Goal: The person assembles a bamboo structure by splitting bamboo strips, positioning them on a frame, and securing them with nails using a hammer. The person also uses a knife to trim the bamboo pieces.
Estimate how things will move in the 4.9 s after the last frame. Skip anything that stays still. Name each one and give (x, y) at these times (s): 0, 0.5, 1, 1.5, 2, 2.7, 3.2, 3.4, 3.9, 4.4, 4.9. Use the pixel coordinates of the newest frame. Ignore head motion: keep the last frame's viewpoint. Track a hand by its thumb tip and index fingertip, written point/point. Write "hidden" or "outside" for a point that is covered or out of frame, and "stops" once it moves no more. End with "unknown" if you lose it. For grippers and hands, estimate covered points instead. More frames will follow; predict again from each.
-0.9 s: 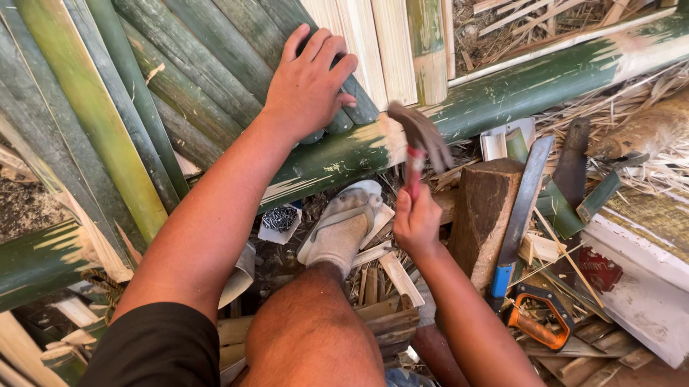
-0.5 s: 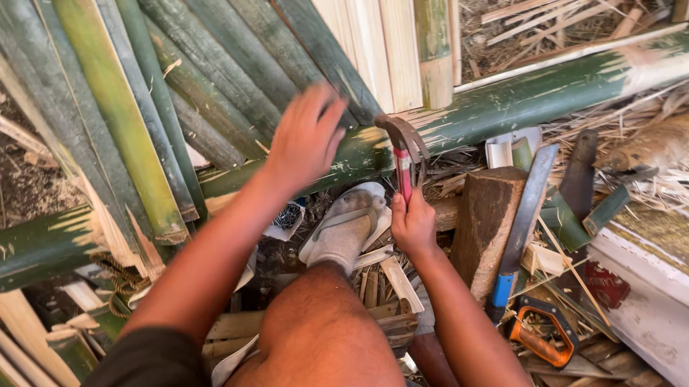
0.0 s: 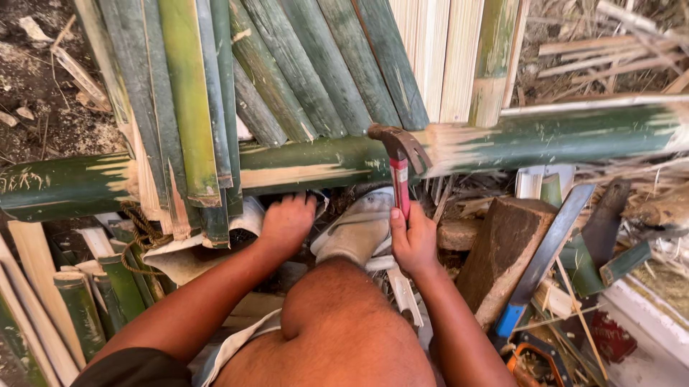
claw hammer with red and blue handle: (401, 174) outside outside outside outside outside outside outside outside outside (406, 21)
left hand: (300, 224)/(305, 210) (306, 228)/(308, 220) outside outside outside (334, 14)/outside (350, 12)/outside (349, 7)/outside (345, 7)/outside (341, 9)/outside (337, 8)/outside
right hand: (395, 209)/(398, 213) (384, 98)/(381, 103) (355, 51)/(362, 71) (357, 48)/(363, 68) (332, 24)/(348, 36) (375, 59)/(385, 74) (349, 44)/(362, 54) (350, 56)/(357, 59) (362, 54)/(373, 57) (410, 6)/(424, 2) (407, 3)/outside

